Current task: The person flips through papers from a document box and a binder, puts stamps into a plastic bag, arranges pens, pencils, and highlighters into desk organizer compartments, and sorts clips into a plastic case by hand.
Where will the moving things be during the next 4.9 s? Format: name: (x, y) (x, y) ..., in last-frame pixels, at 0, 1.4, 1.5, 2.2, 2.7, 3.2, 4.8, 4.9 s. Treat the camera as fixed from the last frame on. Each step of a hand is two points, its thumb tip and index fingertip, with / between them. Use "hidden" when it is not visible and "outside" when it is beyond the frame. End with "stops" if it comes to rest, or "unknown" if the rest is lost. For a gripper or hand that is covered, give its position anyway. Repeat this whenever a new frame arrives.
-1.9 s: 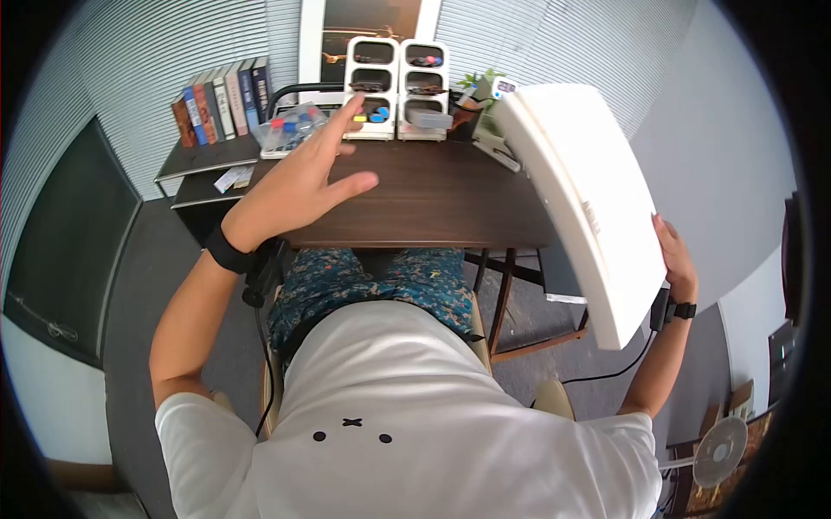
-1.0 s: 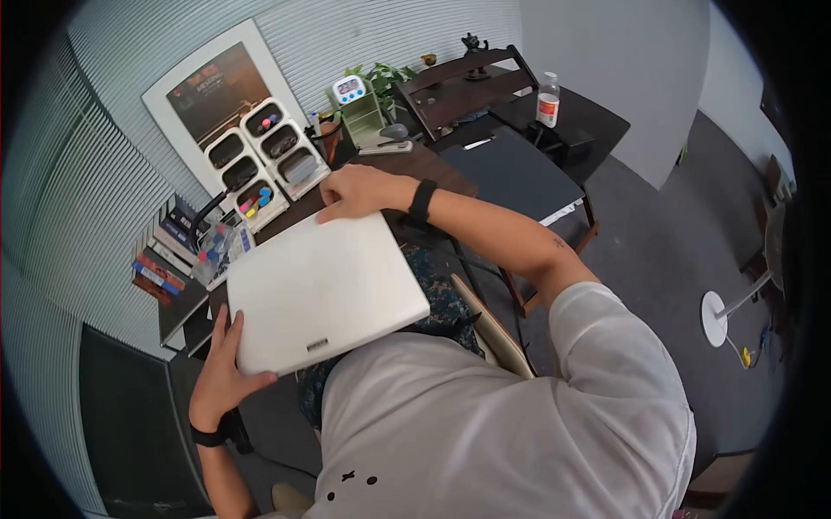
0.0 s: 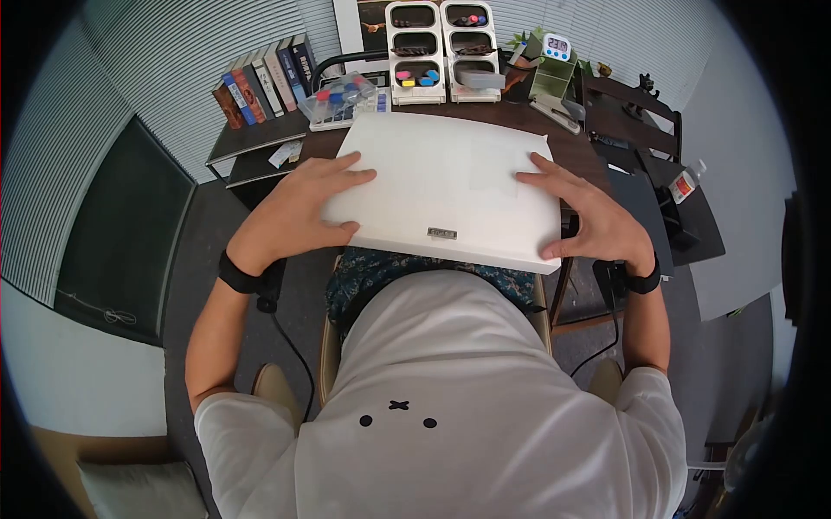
white document box: (448, 188) (434, 210) (432, 207) (446, 202) hidden hidden (413, 220) (414, 220)
thick stack of papers: hidden (440, 179) (442, 175) (456, 169) hidden hidden (463, 153) (463, 152)
printed contract sheet with red stamp: hidden (440, 179) (442, 175) (456, 169) hidden hidden (465, 158) (465, 157)
left hand: (347, 225)/(368, 174) (349, 94)/(348, 93) (349, 95)/(345, 91) (348, 60)/(340, 61) unknown
right hand: (550, 252)/(523, 175) (475, 196)/(468, 137) (475, 189)/(468, 144) (497, 156)/(490, 128) unknown

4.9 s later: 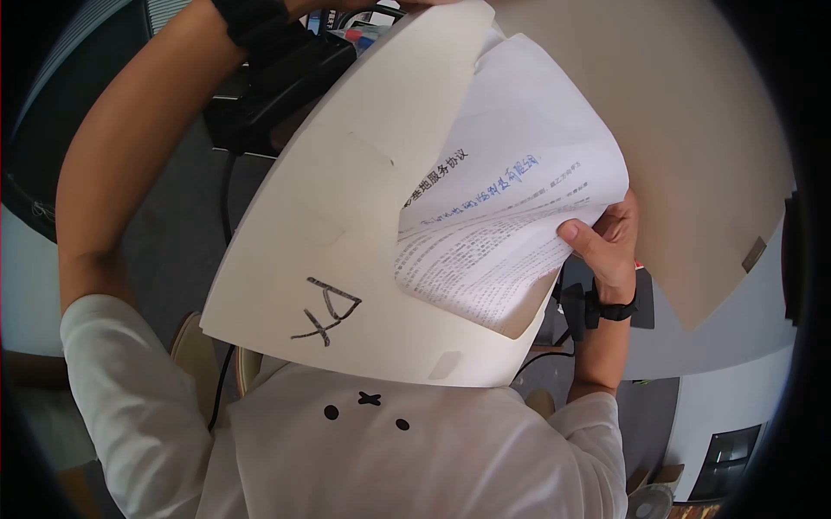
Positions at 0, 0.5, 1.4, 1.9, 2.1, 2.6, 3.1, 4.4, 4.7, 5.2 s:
white document box: (400, 234) (409, 247) (426, 271) (435, 200) (427, 179) (456, 210) (370, 258) stops
thick stack of papers: (504, 195) (514, 190) (532, 183) (632, 142) (612, 150) (623, 150) (515, 151) (530, 190) (469, 139) (392, 73)
printed contract sheet with red stamp: (504, 201) (531, 207) (580, 218) (692, 182) (676, 191) (683, 200) (624, 216) (717, 382) (632, 209) (540, 220)
blank sheet with faint stains: hidden hidden hidden hidden hidden hidden hidden hidden (505, 163) (440, 77)

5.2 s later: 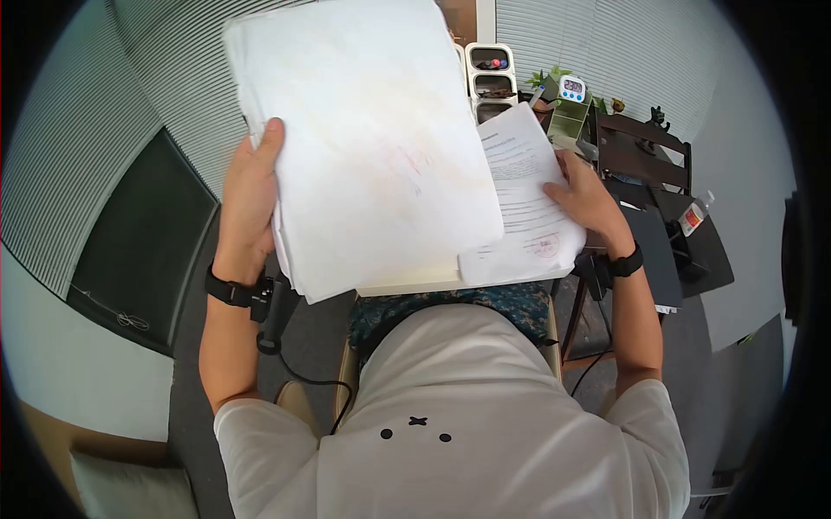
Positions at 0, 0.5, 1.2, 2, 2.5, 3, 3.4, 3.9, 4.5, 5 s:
thick stack of papers: (370, 149) (452, 171) (363, 149) (380, 154) (428, 173) (441, 158) (440, 172) (419, 184) stops
printed contract sheet with red stamp: (517, 201) (458, 284) (458, 284) (458, 284) (458, 284) (458, 284) hidden hidden hidden hidden
blank sheet with faint stains: (377, 145) (459, 173) (533, 170) (561, 228) (555, 253) stops
sheet with short note and blue mark: hidden hidden (363, 145) (361, 156) (424, 170) (448, 148) (450, 155) (553, 107) (427, 172) (437, 169)
left hand: (275, 116)/(291, 114) (372, 126)/(387, 129) (285, 123)/(304, 123) (280, 116)/(313, 110) (343, 128)/(369, 128) (350, 141)/(371, 139) (365, 151)/(377, 149) (360, 157)/(370, 150) (355, 153)/(368, 140) (345, 150)/(351, 139)
right hand: (547, 180)/(551, 160) (520, 170)/(521, 156) (564, 173)/(562, 172) (552, 181)/(556, 159) (513, 164)/(519, 155) (533, 150)/(531, 170) (534, 143)/(535, 163) (626, 117)/(619, 117) (415, 218)/(408, 197) (508, 152)/(510, 146)

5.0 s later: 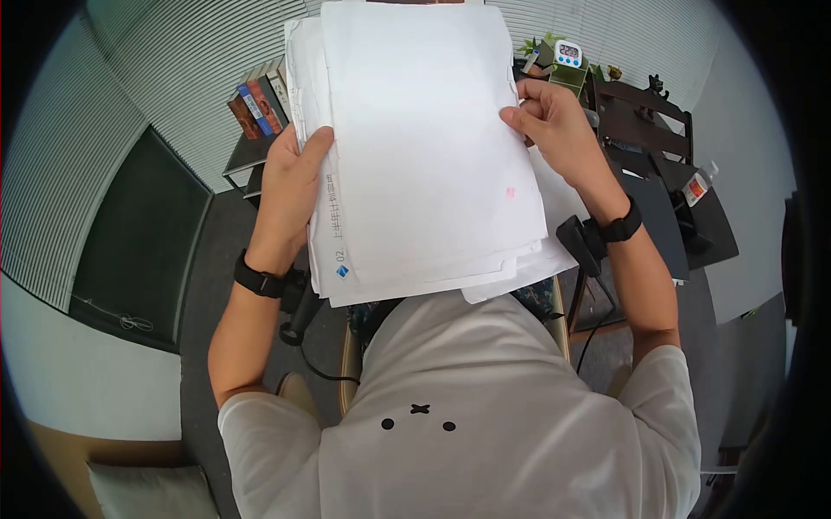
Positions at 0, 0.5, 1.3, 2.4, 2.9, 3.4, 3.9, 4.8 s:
thick stack of papers: (409, 162) (314, 130) (386, 77) (385, 119) (381, 114) (372, 119) (365, 121) (383, 126)
sheet with short note and blue mark: (428, 140) (512, 179) (543, 234) stops
sheet with large handwritten notes: hidden (324, 108) (390, 64) (388, 99) (383, 93) (380, 99) (375, 99) (386, 108)
left hand: (327, 127)/(334, 115) (219, 126)/(231, 111) (295, 131)/(295, 100) (379, 191)/(378, 167) (366, 179)/(378, 166) (354, 175)/(370, 169) (352, 179)/(358, 159) (347, 178)/(350, 155)
right hand: (505, 119)/(507, 112) (549, 140)/(549, 124) (503, 113)/(484, 73) (523, 64)/(533, 78) (524, 58)/(532, 73) (530, 61)/(517, 55) (528, 60)/(515, 53) (526, 57)/(518, 64)

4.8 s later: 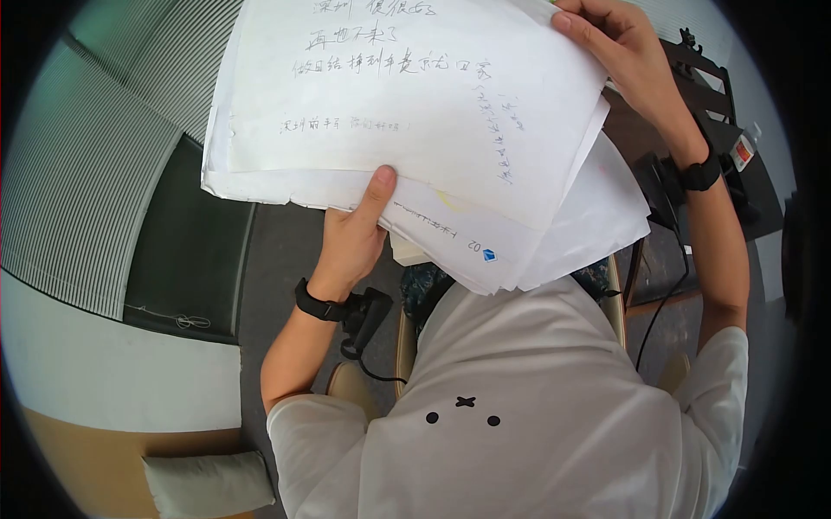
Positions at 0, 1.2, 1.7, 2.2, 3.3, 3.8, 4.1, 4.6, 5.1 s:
thick stack of papers: (415, 110) (460, 189) (457, 182) (452, 172) (394, 122) (385, 123) (390, 122) (333, 149) (382, 147)
sheet with large handwritten notes: (415, 91) (475, 179) (473, 172) (474, 160) (403, 97) (394, 99) (401, 95) (546, 75) (581, 132)
printed sheet with yellow mark: hidden hidden hidden hidden hidden hidden hidden (339, 147) (393, 136)
left hand: (385, 170)/(386, 143) (366, 169)/(372, 134) (364, 166)/(369, 142) (385, 174)/(397, 148) (392, 181)/(386, 150) (376, 178)/(392, 161) (381, 183)/(377, 154) (311, 191)/(306, 164) (330, 169)/(333, 143)
right hand: (557, 20)/(550, 28) (581, 199)/(573, 188) (577, 195)/(570, 188) (566, 147)/(566, 154) (497, 43)/(491, 32) (490, 41)/(476, 30) (499, 37)/(489, 29) (585, 59)/(587, 61) (586, 113)/(588, 97)

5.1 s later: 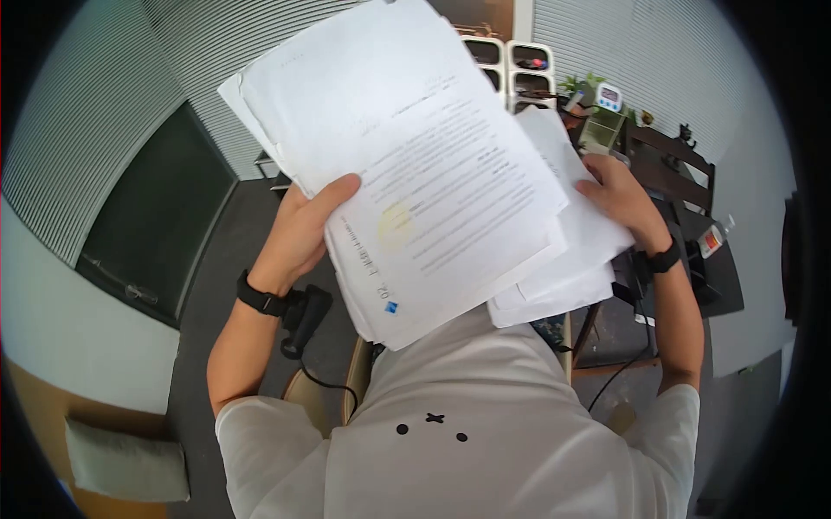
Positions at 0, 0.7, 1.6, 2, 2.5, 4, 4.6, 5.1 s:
thick stack of papers: (403, 169) (307, 146) (298, 170) (300, 172) (303, 173) (442, 194) (403, 211) (419, 187)
sheet with large handwritten notes: (571, 201) (537, 184) (474, 230) (481, 231) (486, 232) (585, 276) stops
printed sheet with yellow mark: (415, 162) (318, 144) (297, 155) (301, 156) (303, 157) (454, 188) (521, 155) (570, 201)
left hand: (352, 173)/(354, 152) (247, 156)/(246, 150) (226, 160)/(244, 155) (227, 161)/(245, 155) (229, 160)/(247, 157) (398, 198)/(401, 171) (356, 186)/(358, 169) (367, 159)/(372, 148)
right hand: (580, 185)/(585, 172) (519, 239)/(517, 230) (544, 281)/(523, 266) (537, 287)/(520, 267) (536, 295)/(524, 280) (548, 171)/(566, 175) (575, 149)/(580, 167) (582, 170)/(598, 151)

